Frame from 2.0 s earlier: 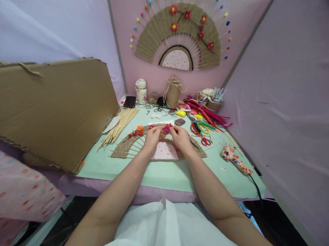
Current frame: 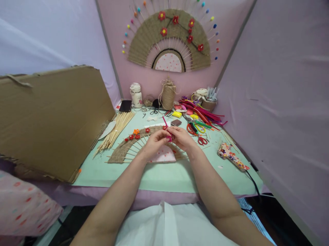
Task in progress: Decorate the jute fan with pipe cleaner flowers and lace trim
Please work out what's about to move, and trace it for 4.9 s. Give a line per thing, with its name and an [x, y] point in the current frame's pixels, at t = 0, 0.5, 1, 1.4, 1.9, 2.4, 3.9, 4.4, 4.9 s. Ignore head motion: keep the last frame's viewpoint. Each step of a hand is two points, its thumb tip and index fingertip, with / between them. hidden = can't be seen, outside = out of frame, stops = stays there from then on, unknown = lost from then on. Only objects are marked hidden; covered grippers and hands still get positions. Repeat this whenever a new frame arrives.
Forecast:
magenta pipe cleaner flower: [170, 138] [163, 132] [164, 129] [162, 130] [161, 136] [159, 143] stops
left hand: [171, 139]/[170, 137] [164, 133]/[161, 131] [164, 132]/[161, 131] [162, 134]/[162, 132] [160, 139]/[163, 137] [159, 145]/[164, 146] [150, 111]/[152, 108] [157, 113]/[158, 114] [153, 115]/[153, 116]
right hand: [168, 127]/[167, 131] [169, 126]/[171, 129] [167, 127]/[167, 127] [178, 122]/[177, 123] [173, 114]/[172, 116] [157, 116]/[155, 116] [164, 110]/[165, 111] [158, 112]/[160, 114] [159, 111]/[158, 111]

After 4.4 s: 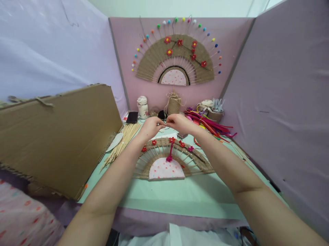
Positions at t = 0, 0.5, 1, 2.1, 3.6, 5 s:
thin white string: [161, 131] [162, 132] [163, 132] [156, 109] [176, 140] [180, 145]
left hand: [165, 126]/[165, 126] [161, 127]/[161, 128] [160, 131]/[160, 131] [157, 109]/[156, 110] [176, 142]/[174, 141] [185, 148]/[183, 149]
right hand: [166, 124]/[168, 126] [166, 123]/[165, 123] [166, 128]/[166, 127] [184, 117]/[183, 118] [181, 144]/[179, 138] [182, 144]/[180, 145]

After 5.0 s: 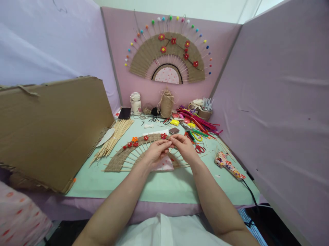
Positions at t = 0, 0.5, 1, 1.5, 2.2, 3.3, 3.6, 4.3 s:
left hand: [173, 142]/[172, 143] [171, 140]/[169, 143] [171, 141]/[170, 143] [175, 147]/[172, 148] [169, 139]/[168, 140] [168, 139]/[169, 139] [167, 140]/[169, 140] [165, 140]/[166, 142]

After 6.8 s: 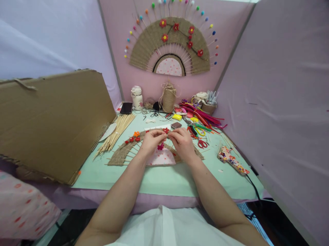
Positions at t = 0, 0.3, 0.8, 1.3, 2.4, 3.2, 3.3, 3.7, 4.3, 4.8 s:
magenta pipe cleaner flower: [160, 146] [160, 146] [162, 134] [166, 131] [165, 132] [167, 135] [166, 134] stops
left hand: [169, 135]/[167, 135] [163, 140]/[161, 133] [161, 137]/[161, 136] [165, 135]/[167, 132] [168, 133]/[165, 132] stops

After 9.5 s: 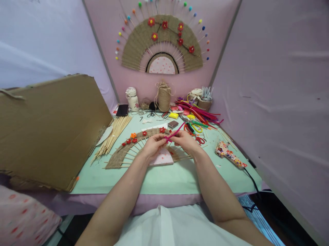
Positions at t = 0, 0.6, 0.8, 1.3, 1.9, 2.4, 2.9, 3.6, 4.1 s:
magenta pipe cleaner flower: [167, 139] [167, 137] [165, 136] [163, 136] [165, 135] [164, 135] stops
left hand: [169, 139]/[168, 137] [168, 140]/[167, 137] [164, 137]/[163, 134] [164, 137]/[163, 134] [166, 136]/[165, 134] [165, 135]/[164, 134] [165, 136]/[163, 134] [162, 134]/[161, 132] [163, 134]/[163, 133]
right hand: [168, 138]/[168, 138] [168, 138]/[169, 138] [167, 137]/[169, 139] [165, 135]/[165, 134] [166, 134]/[167, 138] [172, 129]/[169, 133] [165, 135]/[166, 137] [170, 130]/[169, 132] [165, 136]/[164, 134]

